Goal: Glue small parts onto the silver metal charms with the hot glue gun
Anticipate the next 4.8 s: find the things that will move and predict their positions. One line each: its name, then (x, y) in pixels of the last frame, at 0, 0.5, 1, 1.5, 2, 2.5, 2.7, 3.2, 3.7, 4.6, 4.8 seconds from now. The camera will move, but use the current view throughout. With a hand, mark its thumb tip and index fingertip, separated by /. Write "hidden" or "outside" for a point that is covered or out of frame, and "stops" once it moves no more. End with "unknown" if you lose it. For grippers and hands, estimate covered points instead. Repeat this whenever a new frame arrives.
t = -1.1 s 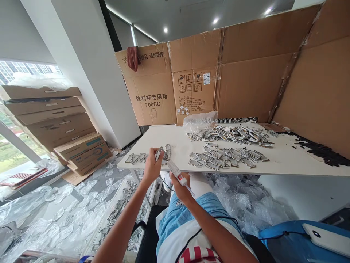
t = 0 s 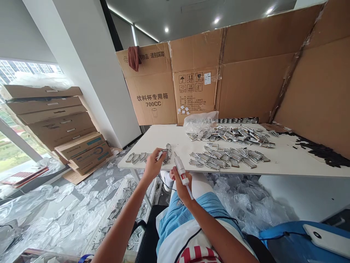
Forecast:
silver metal charm: (160, 155) (159, 155) (160, 156) (160, 157) (161, 157) (162, 158) (163, 158) (162, 158) (161, 158) (167, 162) (167, 163)
left hand: (166, 152)/(165, 156) (166, 153)/(162, 160) (168, 154)/(166, 157) (169, 155)/(168, 157) (169, 155)/(169, 157) (170, 156)/(169, 158) (170, 156)/(169, 159) (170, 156)/(169, 159) (169, 156)/(168, 159) (174, 164)/(167, 169) (174, 166)/(168, 171)
right hand: (174, 166)/(172, 178) (172, 169)/(174, 179) (172, 169)/(172, 180) (172, 169)/(174, 180) (171, 169)/(174, 180) (173, 169)/(175, 181) (174, 170)/(176, 182) (174, 170)/(176, 182) (174, 170)/(174, 179) (179, 166)/(179, 172) (179, 167)/(178, 172)

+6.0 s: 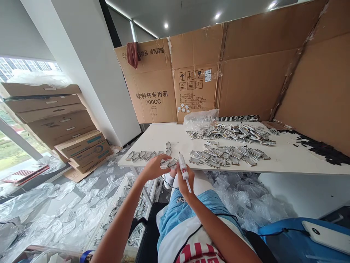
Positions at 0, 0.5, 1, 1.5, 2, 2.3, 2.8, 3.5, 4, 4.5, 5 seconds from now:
silver metal charm: (165, 164) (167, 164) (168, 162) (173, 160) (173, 160) (173, 160) hidden hidden hidden hidden hidden
silver metal charm: (160, 153) (160, 153) (162, 154) (164, 156) (163, 153) (165, 152) (168, 152) stops
left hand: (171, 169)/(172, 160) (170, 167)/(172, 161) (171, 162)/(172, 159) (164, 151)/(169, 155) (167, 154)/(167, 150) (167, 153)/(166, 151) (170, 156)/(168, 151) stops

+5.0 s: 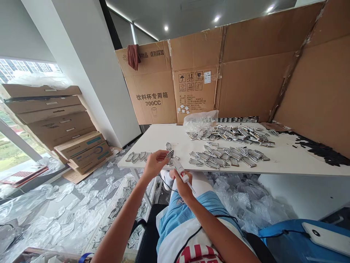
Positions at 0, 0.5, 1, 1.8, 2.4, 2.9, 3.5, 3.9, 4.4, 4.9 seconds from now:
silver metal charm: (170, 155) (169, 154) (166, 156) (156, 153) (162, 154) (165, 156) (166, 157) stops
left hand: (170, 159)/(170, 153) (168, 158)/(169, 153) (167, 160)/(168, 155) (162, 153)/(159, 150) (167, 155)/(166, 153) (168, 158)/(167, 156) (169, 159)/(168, 156) stops

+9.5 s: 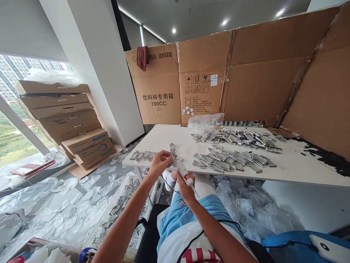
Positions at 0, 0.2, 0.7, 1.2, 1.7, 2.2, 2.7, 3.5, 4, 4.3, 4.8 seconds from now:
silver metal charm: (171, 156) (171, 156) (170, 156) (164, 159) hidden hidden hidden hidden hidden hidden hidden
left hand: (174, 159)/(172, 157) (173, 158)/(172, 157) (173, 158)/(171, 156) (169, 158)/(171, 156) (152, 160)/(154, 159) (156, 159)/(159, 159) (155, 164)/(158, 159) (174, 162)/(172, 162) (169, 158)/(165, 158) (171, 159)/(168, 160) (175, 164)/(175, 168)
right hand: (177, 169)/(181, 183) (177, 169)/(180, 183) (176, 170)/(177, 182) (171, 172)/(171, 180) (182, 167)/(180, 173) stops

